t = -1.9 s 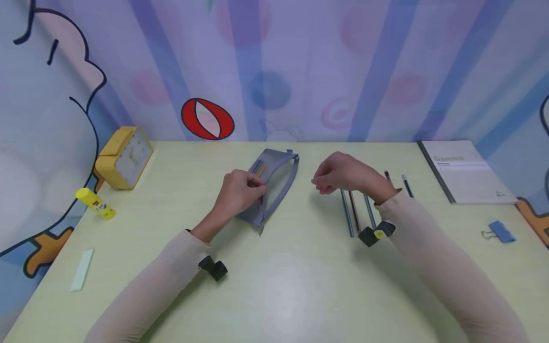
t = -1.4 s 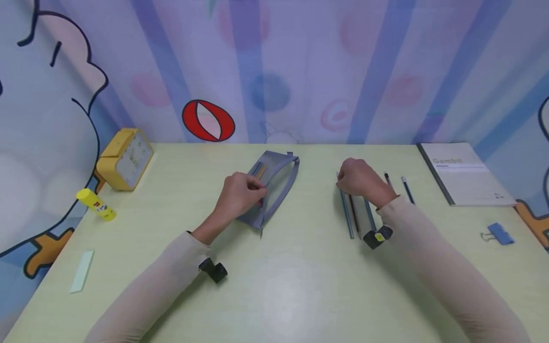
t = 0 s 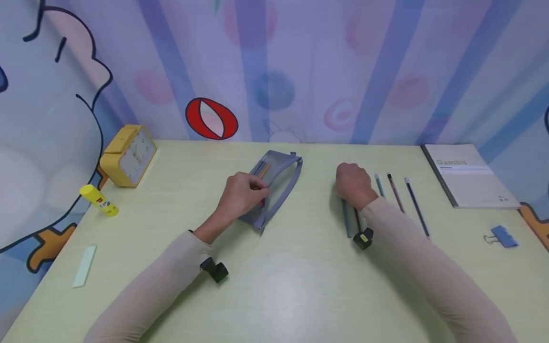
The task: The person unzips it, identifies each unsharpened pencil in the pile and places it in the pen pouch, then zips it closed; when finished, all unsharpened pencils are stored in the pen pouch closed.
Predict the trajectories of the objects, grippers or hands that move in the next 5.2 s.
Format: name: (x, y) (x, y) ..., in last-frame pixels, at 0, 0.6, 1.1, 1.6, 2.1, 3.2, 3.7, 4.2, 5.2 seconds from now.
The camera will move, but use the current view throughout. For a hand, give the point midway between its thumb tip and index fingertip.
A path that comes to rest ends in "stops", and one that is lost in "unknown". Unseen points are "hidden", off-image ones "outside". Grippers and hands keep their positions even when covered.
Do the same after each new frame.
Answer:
blue unsharpened pencil: (345, 207) (331, 202) (300, 206) (278, 199) hidden hidden hidden hidden hidden
left hand: (269, 190) (270, 190) (269, 189) (271, 190) (270, 191) (270, 190) (272, 194) (254, 216) (255, 217)
right hand: (339, 181) (319, 187) (294, 188) (280, 182) (275, 179) (278, 186) (289, 216) (284, 226) (268, 223)

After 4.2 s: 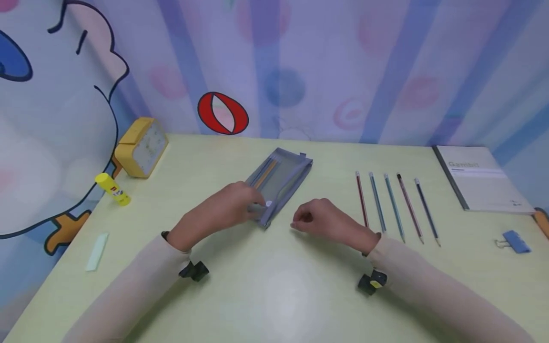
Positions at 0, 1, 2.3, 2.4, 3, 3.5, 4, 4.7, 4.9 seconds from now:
gray mesh zippered pen pouch: (278, 183) (278, 180) (277, 177) (278, 177) (279, 176) (278, 178) (282, 179) (288, 180) (289, 179)
right hand: (291, 222) (276, 218) (277, 202) (278, 202) (280, 198) (287, 192) (303, 180) (330, 163) (333, 163)

